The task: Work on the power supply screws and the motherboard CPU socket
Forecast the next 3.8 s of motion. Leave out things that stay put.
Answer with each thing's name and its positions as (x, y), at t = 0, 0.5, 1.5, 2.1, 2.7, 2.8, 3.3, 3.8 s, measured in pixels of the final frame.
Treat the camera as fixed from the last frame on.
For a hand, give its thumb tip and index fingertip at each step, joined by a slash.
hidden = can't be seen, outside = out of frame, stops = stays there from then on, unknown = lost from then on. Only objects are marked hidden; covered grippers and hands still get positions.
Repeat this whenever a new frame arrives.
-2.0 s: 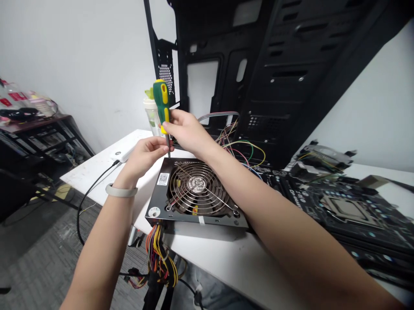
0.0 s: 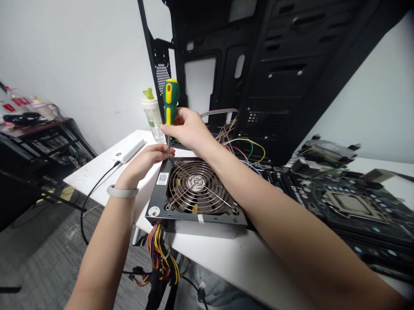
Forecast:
green and yellow screwdriver: (170, 113) (170, 112) (166, 112) (161, 112) (164, 111) (166, 111) (175, 112) hidden
left hand: (167, 158)/(173, 154) (161, 159)/(171, 155) (174, 150)/(172, 150) (175, 150)/(171, 151) (173, 150)/(168, 152) (169, 151)/(170, 149) (167, 158)/(174, 151) (169, 157)/(173, 155)
right hand: (162, 128)/(161, 118) (160, 125)/(164, 122) (156, 129)/(159, 116) (156, 128)/(155, 123) (154, 130)/(157, 127) (160, 128)/(159, 123) (169, 125)/(169, 115) unknown

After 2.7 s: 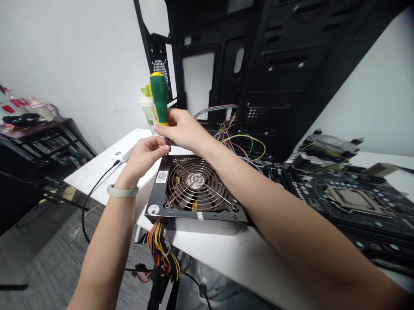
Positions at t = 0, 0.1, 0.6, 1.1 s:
green and yellow screwdriver: (162, 108) (164, 109) (173, 109) hidden
left hand: (172, 148)/(167, 150) (168, 149)/(169, 147) (166, 156)/(173, 149) (168, 155)/(172, 153)
right hand: (152, 128)/(155, 124) (159, 125)/(157, 120) (168, 122)/(167, 113) unknown

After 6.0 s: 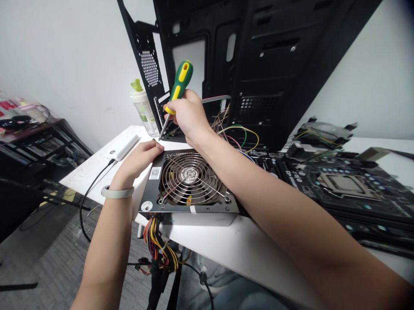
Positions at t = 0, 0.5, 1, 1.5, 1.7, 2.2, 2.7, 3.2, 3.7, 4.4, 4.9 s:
green and yellow screwdriver: hidden hidden (170, 90) (116, 135) (116, 142) (112, 143) (108, 144) (113, 142) (99, 149) (100, 154) (95, 153)
left hand: (166, 148)/(162, 155) (168, 147)/(161, 154) (155, 140)/(155, 145) (140, 195)/(151, 192) (145, 196)/(152, 197) (142, 197)/(153, 192) (140, 202)/(152, 197) (143, 201)/(151, 198) (139, 201)/(153, 201) (146, 202)/(148, 204) (145, 204)/(149, 196)

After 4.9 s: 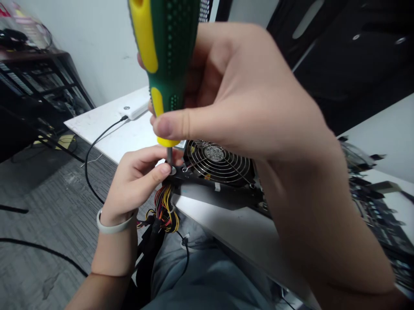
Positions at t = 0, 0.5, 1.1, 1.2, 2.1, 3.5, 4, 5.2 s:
green and yellow screwdriver: (167, 77) (158, 70) (166, 72) (166, 71) (158, 70) (154, 69) (155, 70) (171, 67)
left hand: (176, 166)/(180, 159) (178, 165)/(170, 163) (176, 165)/(175, 157) (171, 160)/(176, 149) (164, 157)/(171, 149) (169, 160)/(174, 154) (167, 160)/(173, 153) (175, 163)/(172, 155)
right hand: (134, 123)/(151, 95) (132, 107)/(146, 70) (142, 118)/(134, 84) (141, 110)/(130, 78) (113, 72)/(143, 76) (142, 123)/(143, 101) (153, 115)/(134, 81) (155, 124)/(179, 102)

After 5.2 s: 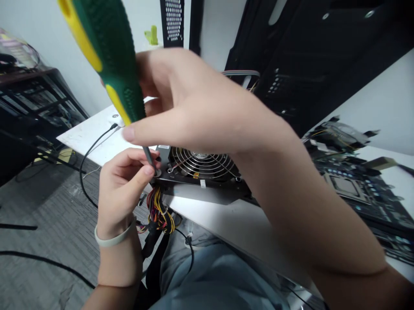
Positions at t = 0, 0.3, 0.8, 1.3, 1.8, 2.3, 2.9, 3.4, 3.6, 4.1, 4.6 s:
green and yellow screwdriver: (120, 77) (137, 78) (131, 76) (137, 74) (129, 75) (125, 75) (113, 74) (109, 76) (110, 77) (114, 76) (120, 76)
right hand: (123, 132)/(131, 110) (112, 133)/(126, 109) (102, 130)/(119, 107) (109, 127)/(117, 104) (111, 117)/(122, 96) (115, 120)/(120, 102) (102, 119)/(94, 87) (117, 129)/(107, 101) (100, 137)/(111, 122) (90, 89)/(103, 90) (119, 126)/(109, 97)

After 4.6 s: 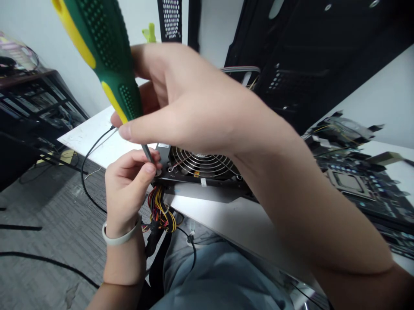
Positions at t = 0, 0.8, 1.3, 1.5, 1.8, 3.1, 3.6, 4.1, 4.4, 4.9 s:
green and yellow screwdriver: (116, 76) (140, 75) (141, 76) (138, 77) (132, 78) hidden hidden hidden outside outside
black power supply with fan grille and cables: (201, 164) (201, 164) (201, 164) (201, 164) (201, 164) (201, 164) (201, 158) (188, 141) (177, 127) (179, 117)
left hand: (155, 164)/(155, 159) (145, 165)/(145, 154) (150, 169)/(151, 169) (149, 170)/(151, 169) (150, 170)/(150, 164) (146, 175)/(146, 162) (236, 187)/(250, 160) (209, 168)/(196, 125) (197, 157)/(168, 110) unknown
right hand: (117, 127)/(106, 98) (138, 134)/(108, 76) (142, 133)/(115, 77) (140, 135)/(112, 77) (136, 136)/(104, 80) unknown

